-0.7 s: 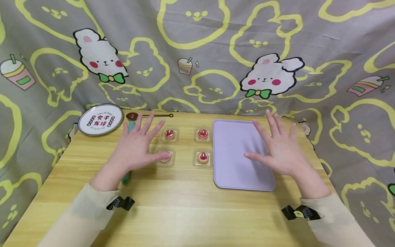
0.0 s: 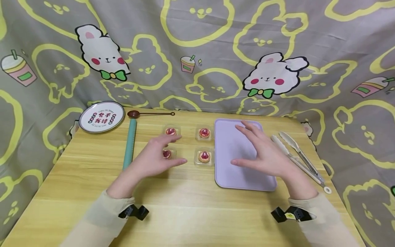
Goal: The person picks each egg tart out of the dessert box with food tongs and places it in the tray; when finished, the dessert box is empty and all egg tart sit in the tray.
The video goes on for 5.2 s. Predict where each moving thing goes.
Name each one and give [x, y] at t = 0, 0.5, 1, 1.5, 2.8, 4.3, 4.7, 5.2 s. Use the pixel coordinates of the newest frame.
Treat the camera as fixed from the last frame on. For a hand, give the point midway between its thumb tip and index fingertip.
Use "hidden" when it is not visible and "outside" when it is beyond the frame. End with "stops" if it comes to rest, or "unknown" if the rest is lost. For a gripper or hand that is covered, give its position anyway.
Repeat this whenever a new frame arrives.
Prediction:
left hand: [184, 149] [192, 154] [198, 155] [200, 155] [203, 159] [202, 151] [205, 153] [204, 154]
right hand: [236, 144] [225, 150] [217, 151] [211, 154] [205, 157] [210, 151] [210, 154] [211, 156]

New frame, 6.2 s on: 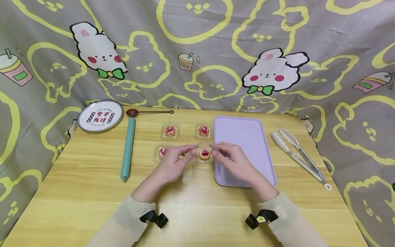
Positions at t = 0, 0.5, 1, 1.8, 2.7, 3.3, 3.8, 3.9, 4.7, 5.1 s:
clear plastic dome lid: [204, 151] [203, 150] [203, 147] [204, 152] [204, 168] [204, 174] [203, 174] stops
left hand: [198, 150] [195, 152] [194, 141] [196, 148] [198, 165] [199, 175] [195, 173] [192, 171] [158, 154] [159, 153]
right hand: [211, 152] [210, 149] [213, 142] [212, 151] [211, 166] [209, 174] [212, 172] [213, 171] [191, 156] [177, 151]

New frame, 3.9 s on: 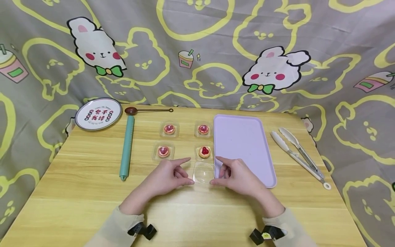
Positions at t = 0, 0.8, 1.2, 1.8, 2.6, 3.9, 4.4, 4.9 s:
clear plastic dome lid: [164, 152] [164, 152] [164, 152] [164, 152] [164, 154] [165, 155] [166, 152] [180, 148]
left hand: [192, 171] [158, 153] [158, 152] [160, 153] [161, 156] [163, 158] [162, 156] [169, 151]
right hand: [213, 170] [191, 155] [177, 150] [167, 150] [167, 155] [167, 156] [168, 152] [183, 150]

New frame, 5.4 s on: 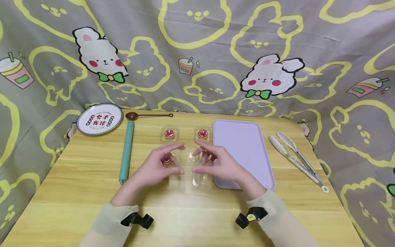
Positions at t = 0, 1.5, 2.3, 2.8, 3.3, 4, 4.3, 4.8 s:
clear plastic dome lid: [188, 159] [185, 161] [176, 176] [179, 179] [180, 180] stops
left hand: [184, 158] [179, 160] [171, 176] [173, 180] [175, 182] [174, 184] [170, 174] [182, 144]
right hand: [194, 155] [192, 161] [182, 178] [185, 181] [186, 183] [186, 184] [190, 175] [204, 145]

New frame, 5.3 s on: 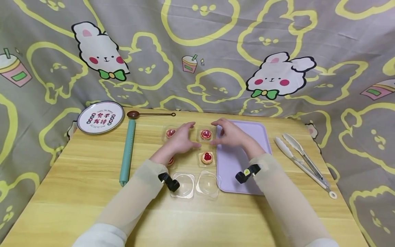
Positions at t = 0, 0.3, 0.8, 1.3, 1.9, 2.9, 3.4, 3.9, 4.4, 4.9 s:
clear plastic dome lid: [206, 134] [206, 134] [207, 135] [207, 136] [207, 135] [208, 131] [203, 144] [200, 145] [201, 152] [189, 163]
left hand: [198, 134] [201, 133] [203, 137] [205, 138] [204, 140] [202, 131] [197, 144] [192, 150] [190, 145] [180, 155]
right hand: [211, 134] [210, 134] [210, 136] [211, 137] [210, 136] [212, 132] [208, 144] [208, 152] [209, 146] [194, 161]

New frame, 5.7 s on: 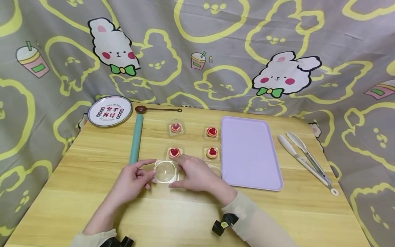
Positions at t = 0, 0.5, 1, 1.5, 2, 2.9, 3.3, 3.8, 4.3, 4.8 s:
left hand: [156, 167] [158, 172] [145, 151] [165, 130] [171, 128] [173, 128] [174, 132] stops
right hand: [170, 174] [173, 176] [179, 169] [197, 147] [190, 132] [181, 126] [180, 128] [180, 129] [180, 129] [178, 127]

